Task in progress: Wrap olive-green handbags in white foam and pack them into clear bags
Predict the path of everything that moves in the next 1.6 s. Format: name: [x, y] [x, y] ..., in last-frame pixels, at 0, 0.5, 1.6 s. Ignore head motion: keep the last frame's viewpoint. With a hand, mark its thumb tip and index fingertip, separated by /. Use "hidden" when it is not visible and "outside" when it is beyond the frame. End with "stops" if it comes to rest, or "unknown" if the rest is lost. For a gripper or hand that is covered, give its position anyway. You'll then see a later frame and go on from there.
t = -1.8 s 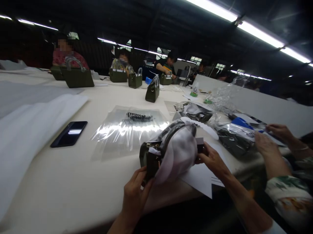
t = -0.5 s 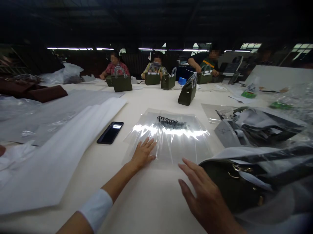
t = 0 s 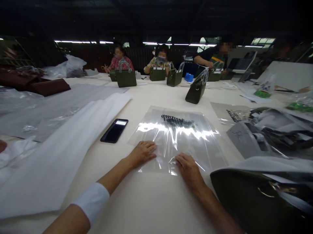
clear plastic bag with black logo: [171, 140] [163, 141] [150, 185]
left hand: [155, 155]/[158, 147] [137, 153]/[140, 155] outside/[115, 227]
right hand: [178, 162]/[175, 159] [177, 164]/[173, 161] [188, 226]/[194, 229]

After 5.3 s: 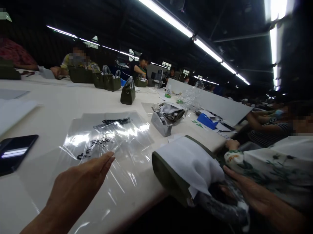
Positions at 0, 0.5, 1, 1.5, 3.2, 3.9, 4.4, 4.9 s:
olive-green handbag wrapped in white foam: hidden hidden [140, 218] outside hidden hidden hidden [159, 180]
clear plastic bag with black logo: [100, 166] [97, 185] [87, 177] [88, 176] [86, 148] [36, 208] [55, 217] [21, 227]
left hand: [109, 163]/[112, 156] [113, 161]/[116, 155] [118, 169]/[120, 171] [114, 179]/[121, 173] [89, 171]/[92, 169] [102, 174]/[105, 175] [110, 199]/[109, 201] [88, 193]/[90, 193]

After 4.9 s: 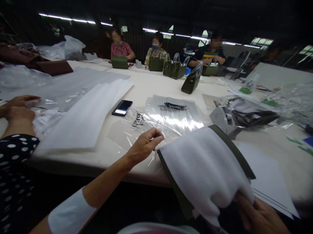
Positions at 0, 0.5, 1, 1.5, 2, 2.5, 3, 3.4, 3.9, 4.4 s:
olive-green handbag wrapped in white foam: [205, 170] [202, 167] [193, 159] [185, 156] [181, 152] [179, 145] [176, 141] [174, 142] [188, 152] [183, 157]
clear plastic bag with black logo: [137, 135] [134, 134] [133, 138] [133, 131] [134, 135] [128, 137] [124, 138] [121, 138] [137, 112] [170, 109]
left hand: [162, 138]/[162, 140] [164, 140]/[164, 141] [161, 134]/[159, 133] [164, 128]/[164, 129] [169, 118]/[163, 119] [165, 111]/[161, 113] [159, 107]/[155, 110] [163, 105]/[164, 106] [191, 120]/[193, 123] [190, 136]/[199, 135]
right hand: [234, 193]/[247, 221] [234, 184]/[246, 208] [223, 175]/[227, 191] [216, 167]/[214, 172] [216, 155]/[210, 157] [212, 148]/[208, 151] [206, 132]/[205, 139] [197, 129]/[202, 135] [215, 151]/[214, 162] [216, 164]/[216, 160]

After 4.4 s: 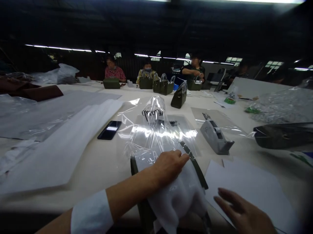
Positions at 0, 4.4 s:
olive-green handbag wrapped in white foam: [171, 192] [166, 173]
left hand: [178, 163]/[187, 161] [135, 142]/[137, 143]
right hand: [210, 198]/[211, 189] [189, 158]/[190, 158]

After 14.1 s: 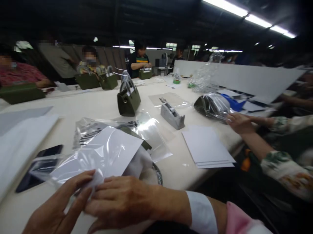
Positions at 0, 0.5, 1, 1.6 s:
white cardboard sheet with grey back: [205, 146] [205, 146] [206, 143] [225, 123]
right hand: [93, 225]/[97, 204] [194, 154]/[205, 142] [192, 148]/[195, 149] [246, 130]/[242, 124]

